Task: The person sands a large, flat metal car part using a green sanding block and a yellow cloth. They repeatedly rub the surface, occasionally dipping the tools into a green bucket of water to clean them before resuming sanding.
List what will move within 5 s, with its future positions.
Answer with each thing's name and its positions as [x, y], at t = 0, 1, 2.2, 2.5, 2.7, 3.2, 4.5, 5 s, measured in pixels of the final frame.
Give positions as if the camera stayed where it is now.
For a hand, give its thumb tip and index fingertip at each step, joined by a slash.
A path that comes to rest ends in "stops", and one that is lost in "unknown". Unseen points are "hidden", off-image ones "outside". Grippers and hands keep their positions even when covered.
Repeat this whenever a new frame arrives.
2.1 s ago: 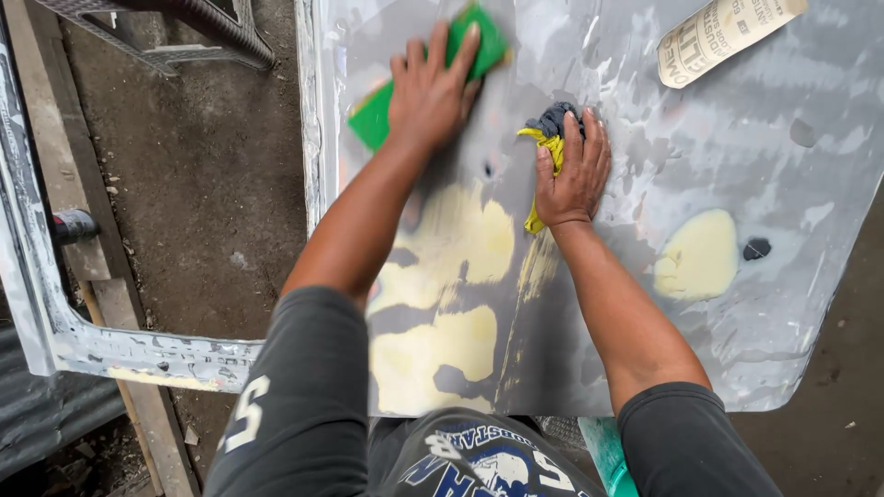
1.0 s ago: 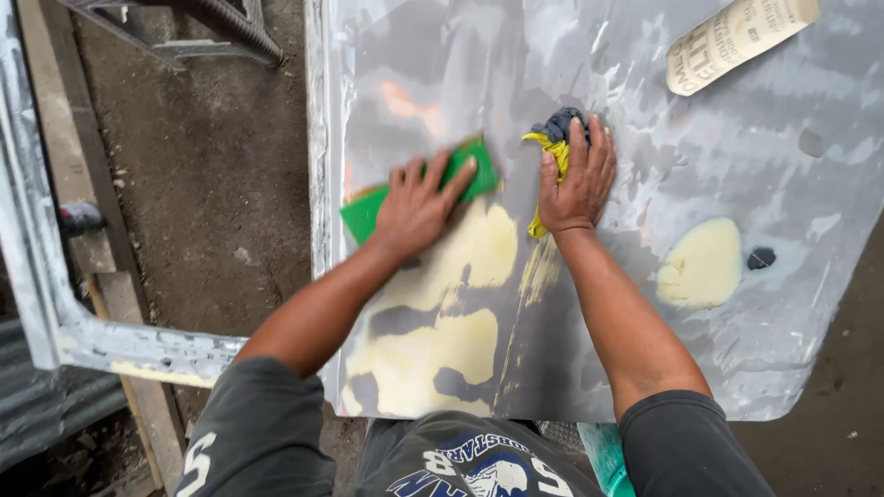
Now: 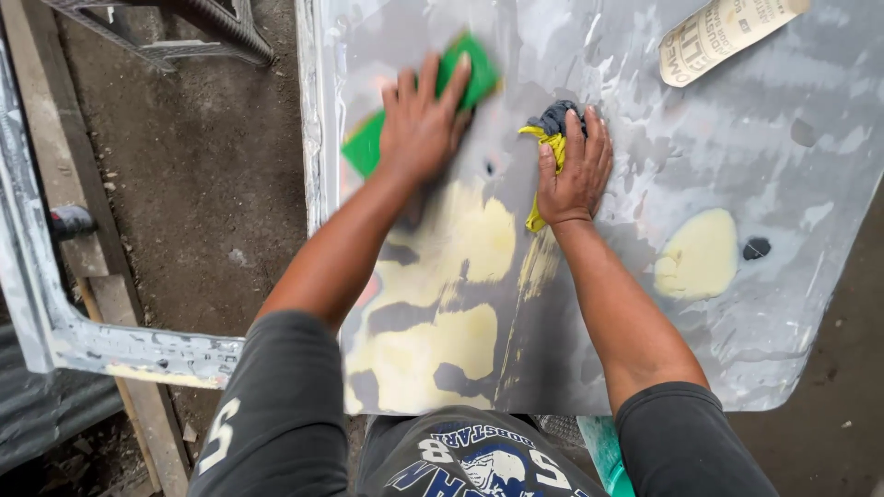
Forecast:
green sanding block: [421, 106] [424, 141] [423, 195] [440, 105] [412, 232] [431, 163] [421, 217] [420, 128]
left hand: [467, 117]/[467, 62] [470, 152]/[471, 103] [465, 204]/[465, 157] [484, 110]/[483, 53] [455, 238]/[460, 189] [474, 177]/[480, 131] [459, 234]/[467, 190] [463, 142]/[465, 89]
right hand: [544, 148]/[573, 112] [539, 151]/[567, 116] [542, 151]/[558, 118] stops

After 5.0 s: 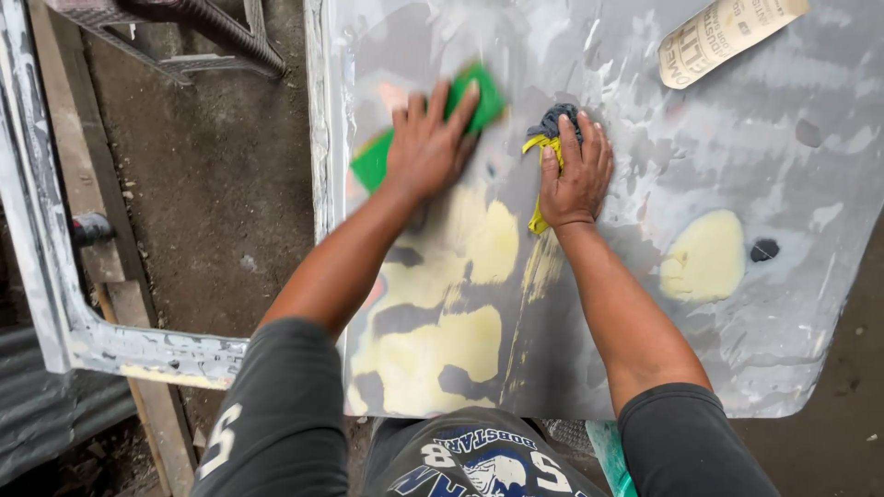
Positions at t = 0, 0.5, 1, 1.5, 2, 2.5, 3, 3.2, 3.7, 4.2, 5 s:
green sanding block: [428, 127] [447, 62] [425, 113] [394, 230] [404, 174] [434, 81] [434, 103] [428, 164] [397, 280] [390, 328] [484, 422]
yellow and gray cloth: [554, 150] [555, 148] [555, 148] [558, 156] [558, 159] [555, 160] [551, 162] [552, 167] [498, 186] [444, 205] [541, 397]
left hand: [471, 142]/[473, 89] [488, 74]/[486, 14] [468, 124]/[465, 69] [440, 240]/[441, 195] [447, 187]/[444, 137] [477, 95]/[475, 39] [478, 114]/[478, 61] [467, 171]/[466, 121] [436, 286]/[428, 245] [422, 323]/[398, 290] [515, 415]/[503, 374]

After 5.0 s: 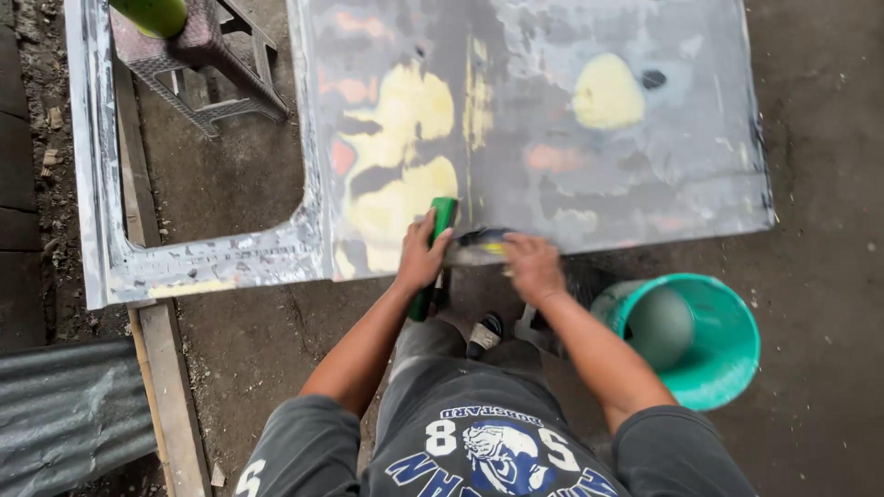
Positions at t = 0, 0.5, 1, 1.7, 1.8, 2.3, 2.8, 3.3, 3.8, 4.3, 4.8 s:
green sanding block: [432, 258] [577, 255] [572, 248] [518, 301] [516, 294] [548, 269] [574, 260] [555, 253] [581, 241] [564, 243] [574, 212]
yellow and gray cloth: [490, 247] [630, 269] [598, 240] [609, 245] [610, 246] [618, 251] [638, 236] [663, 217] [599, 233] [621, 199] [657, 145]
left hand: [449, 232]/[431, 208] [596, 229]/[587, 223] [592, 227]/[591, 231] [547, 268]/[541, 265] [546, 267]/[539, 264] [571, 249]/[562, 257] [594, 236]/[575, 257] [575, 231]/[565, 245] [591, 215]/[595, 228] [577, 216]/[572, 233] [589, 183]/[582, 188]
right hand: [508, 263]/[502, 246] [644, 257]/[642, 244] [636, 249]/[639, 246] [558, 277]/[561, 271] [562, 275]/[564, 271] [622, 245]/[625, 249] [589, 278]/[592, 275] [691, 234]/[689, 230] [613, 212]/[606, 220] [579, 248]/[586, 249] [690, 161]/[687, 154]

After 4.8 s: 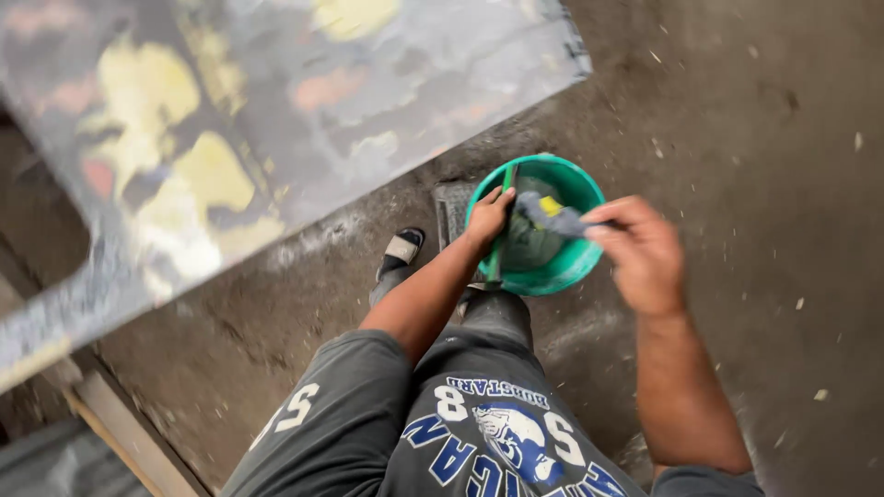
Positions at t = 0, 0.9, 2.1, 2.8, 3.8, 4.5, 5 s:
green sanding block: [500, 225] [211, 197] [195, 218] [219, 212] [183, 185] [176, 184] [172, 188]
yellow and gray cloth: [552, 215] [240, 127] [225, 43] [263, 168] [281, 28] stops
left hand: [510, 190]/[507, 188] [182, 165]/[170, 164] [152, 196]/[164, 186] [186, 185]/[172, 181] [200, 160]/[148, 146] [193, 158]/[143, 144] [196, 166]/[146, 150]
right hand: [598, 231]/[594, 220] [264, 121]/[253, 78] [251, 70]/[234, 20] [305, 184]/[277, 156] [289, 219]/[252, 190] [185, 86]/[149, 28] [128, 2]/outside

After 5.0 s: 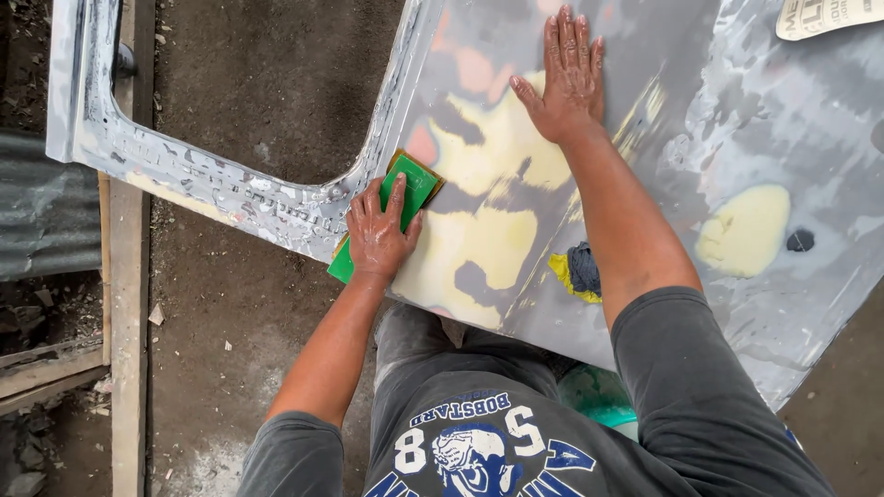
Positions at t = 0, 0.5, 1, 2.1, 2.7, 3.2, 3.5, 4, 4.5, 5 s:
green sanding block: [385, 218] [384, 236] [373, 284] [374, 289] [371, 287] [379, 290] [382, 293] [372, 294] stops
left hand: [418, 217]/[400, 176] [419, 231]/[398, 190] [406, 272]/[373, 236] [401, 279]/[364, 246] [400, 279]/[362, 245] [408, 283]/[373, 248] [410, 285]/[376, 250] [396, 282]/[355, 250] stops
right hand: [512, 82]/[551, 21] [474, 158]/[512, 101] [463, 227]/[501, 171] [449, 305]/[442, 252] [452, 271]/[473, 203] [433, 330]/[450, 264] [435, 359]/[435, 302] [467, 193]/[488, 128] [453, 197]/[470, 128] [426, 255]/[436, 186]

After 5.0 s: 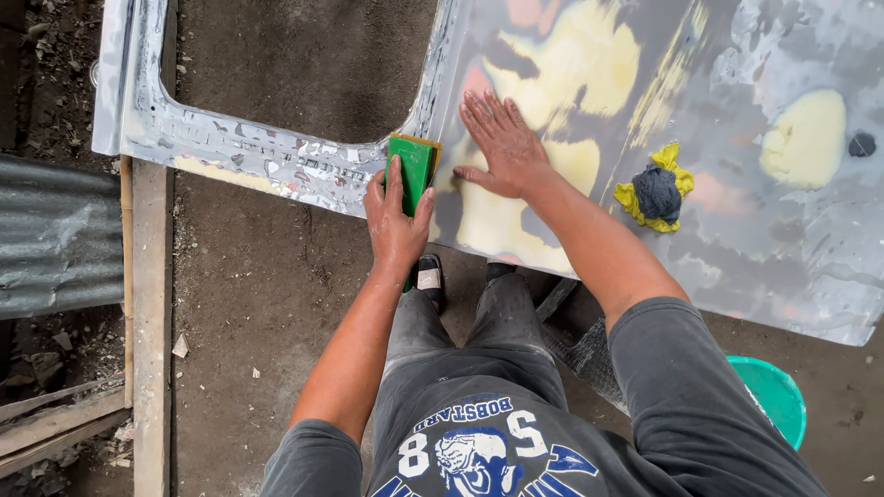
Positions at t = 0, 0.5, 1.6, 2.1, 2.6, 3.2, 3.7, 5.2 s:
green sanding block: [406, 202] [408, 201] [407, 194] [406, 197] [405, 197] [398, 212] [388, 238] [539, 204]
yellow and gray cloth: [655, 191] [655, 191] [655, 191] [655, 191] [655, 191] [655, 191] [655, 191] [700, 169]
left hand: [432, 194]/[393, 157] [430, 193]/[394, 155] [434, 185]/[393, 149] [437, 182]/[405, 144] [435, 183]/[404, 145] [429, 197]/[396, 159] [420, 225]/[383, 186] [573, 204]/[562, 158]
right hand: [456, 171]/[463, 103] [450, 267]/[436, 208] [483, 150]/[490, 83] [494, 219]/[471, 167] [561, 40]/outside [522, 136]/[552, 62] [504, 181]/[530, 111] [640, 177]/[662, 143]

